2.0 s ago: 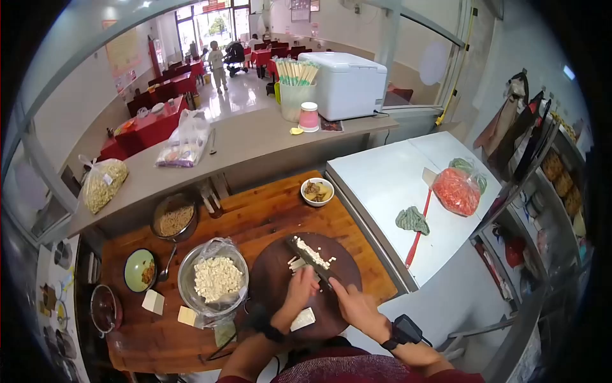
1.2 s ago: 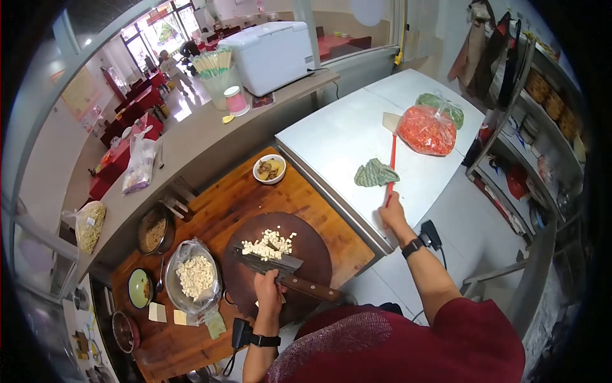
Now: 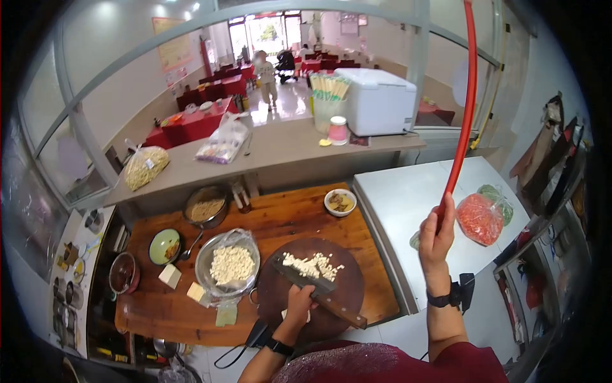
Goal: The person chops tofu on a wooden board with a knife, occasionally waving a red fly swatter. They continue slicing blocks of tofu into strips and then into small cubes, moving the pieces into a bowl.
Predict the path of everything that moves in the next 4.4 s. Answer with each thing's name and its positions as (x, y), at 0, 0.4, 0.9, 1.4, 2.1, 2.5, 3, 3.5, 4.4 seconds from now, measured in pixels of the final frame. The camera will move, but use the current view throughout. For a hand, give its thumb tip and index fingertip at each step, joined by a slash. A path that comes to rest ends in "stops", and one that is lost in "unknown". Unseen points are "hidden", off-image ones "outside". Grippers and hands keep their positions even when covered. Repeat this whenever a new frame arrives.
cleaver with wooden handle: (311, 284) (320, 285) (321, 281) (325, 284) (291, 283) (285, 284) stops
red fly swatter: (470, 105) (443, 218) (435, 236) (435, 236) (443, 218) (413, 180) (311, 131) (108, 202) (99, 179)
left hand: (312, 285)/(314, 281) (321, 285)/(323, 284) (331, 285)/(335, 282) (330, 290)/(333, 289) (291, 284)/(292, 282) (285, 285)/(279, 291) (280, 292)/(277, 291) (154, 371)/(155, 366) outside
right hand: (431, 217)/(444, 194) (435, 261)/(440, 248) (353, 306)/(353, 282) (351, 303)/(352, 283) (437, 263)/(443, 252) (428, 254)/(431, 237) (333, 260)/(337, 232) (125, 262)/(129, 240) (96, 207)/(102, 196)

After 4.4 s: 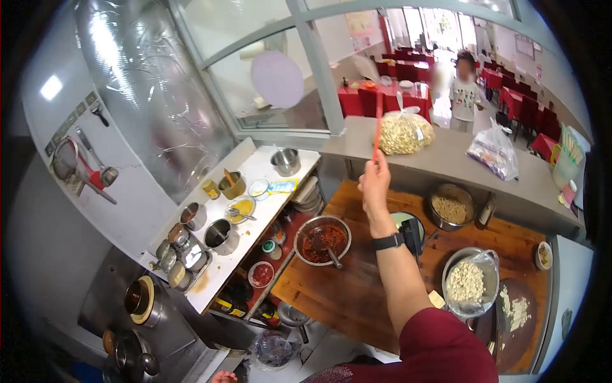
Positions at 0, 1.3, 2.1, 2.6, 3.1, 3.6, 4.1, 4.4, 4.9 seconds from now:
cleaver with wooden handle: (497, 321) (497, 321) (501, 313) (502, 314) (535, 310) (525, 316) (521, 314) (523, 317) (518, 314)
left hand: (225, 375)/(225, 375) (484, 362)/(487, 359) (495, 339)/(498, 335) (493, 334)/(496, 331) (502, 313)/(503, 311) (517, 303)/(516, 300) (517, 305)/(516, 303) (518, 302)/(517, 299) (516, 305)/(514, 304)

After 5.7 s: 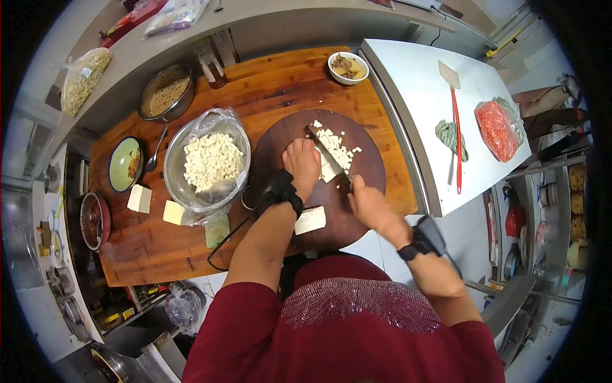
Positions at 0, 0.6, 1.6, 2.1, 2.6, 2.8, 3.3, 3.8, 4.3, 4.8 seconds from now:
cleaver with wooden handle: (329, 157) (335, 163) (326, 163) (333, 169) (323, 163) (329, 164) (333, 172) (330, 167) (329, 173) (327, 179)
left hand: (313, 149)/(312, 144) (313, 150)/(310, 146) (311, 150)/(308, 147) (306, 152)/(303, 149) (310, 157)/(308, 153) (310, 155)/(309, 152) (311, 159)/(308, 158) (311, 161)/(308, 159) (310, 166)/(310, 163) (305, 167)/(305, 161)
right hand: (351, 195)/(356, 187) (361, 201)/(366, 191) (346, 201)/(352, 194) (357, 204)/(363, 197) (345, 203)/(351, 197) (352, 201)/(358, 195) (351, 205)/(357, 197) (350, 205)/(357, 197) (349, 205)/(354, 198) (349, 212)/(356, 205)

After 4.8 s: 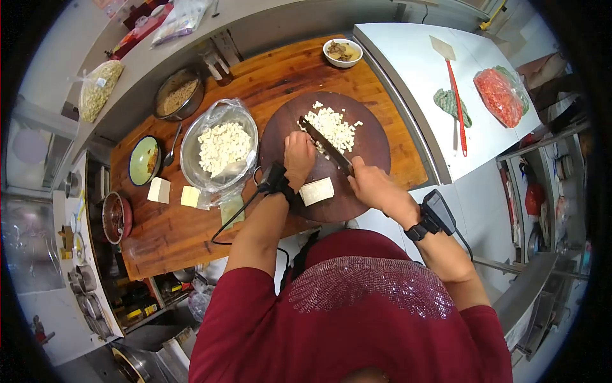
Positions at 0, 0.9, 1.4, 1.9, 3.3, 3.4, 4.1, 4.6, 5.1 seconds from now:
cleaver with wooden handle: (328, 146) (341, 139) (366, 146) (343, 128) (397, 141) (390, 138) (400, 147) (363, 140) (355, 148)
chopped tofu pieces: (330, 128) (338, 120) (338, 120) (338, 120) (338, 120) (338, 120) (334, 120) (331, 120) (322, 116)
left hand: (309, 142)/(308, 137) (337, 149)/(331, 126) (339, 135)/(323, 115) (311, 133)/(331, 119) (306, 133)/(298, 131) (305, 134)/(297, 131) unknown
right hand: (352, 176)/(358, 170) (356, 169)/(363, 164) (385, 178)/(386, 169) (369, 151)/(367, 158) (411, 170)/(415, 172) (407, 165)/(411, 168) (413, 176)/(416, 178) (377, 168)/(381, 165) (367, 170)/(369, 164)

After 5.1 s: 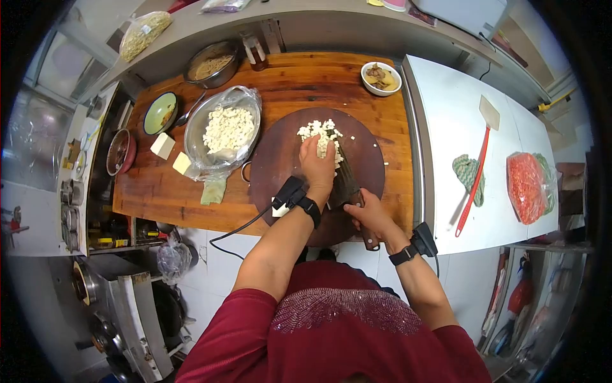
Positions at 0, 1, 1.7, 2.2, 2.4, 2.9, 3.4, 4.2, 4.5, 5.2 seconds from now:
cleaver with wooden handle: (343, 182) (221, 142) (323, 168) (393, 188) (389, 186) (375, 171) (333, 151) (265, 147) (363, 172) (433, 210)
chopped tofu pieces: (322, 137) (217, 117) (228, 129) stops
left hand: (332, 144)/(318, 136) (236, 113)/(221, 105) (218, 110)/(220, 107) (319, 176)/(321, 147) (315, 153)/(309, 130) (324, 150)/(306, 116) (333, 128)/(321, 111) (226, 112)/(224, 110) (283, 111)/(285, 104) (395, 164)/(397, 164)
right hand: (345, 207)/(350, 203) (221, 155)/(226, 158) (333, 216)/(340, 212) (383, 225)/(389, 225) (380, 223)/(386, 223) (373, 206)/(379, 205) (328, 183)/(335, 181) (281, 188)/(291, 182) (358, 216)/(366, 211) (416, 253)/(422, 252)

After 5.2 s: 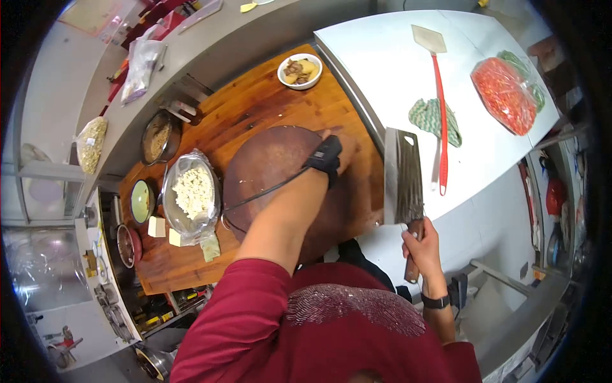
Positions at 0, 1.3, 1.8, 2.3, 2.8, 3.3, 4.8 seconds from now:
cleaver with wooden handle: (404, 180) (290, 189) (269, 203) (258, 212) (254, 210) (256, 209) (253, 218)
white tofu block: hidden (270, 211) (262, 213) (258, 217) stops
left hand: (351, 148)/(353, 147) (267, 222)/(269, 203) (259, 218)/(255, 205) (256, 218)/(254, 211) (256, 219)/(254, 213) (257, 219)/(255, 214) (258, 223)/(255, 220)
right hand: (402, 232)/(409, 228) (322, 238)/(326, 222) (309, 229)/(311, 217) (296, 225)/(296, 216) (293, 220)/(294, 214) (292, 217)/(294, 212) (288, 227)/(290, 218)

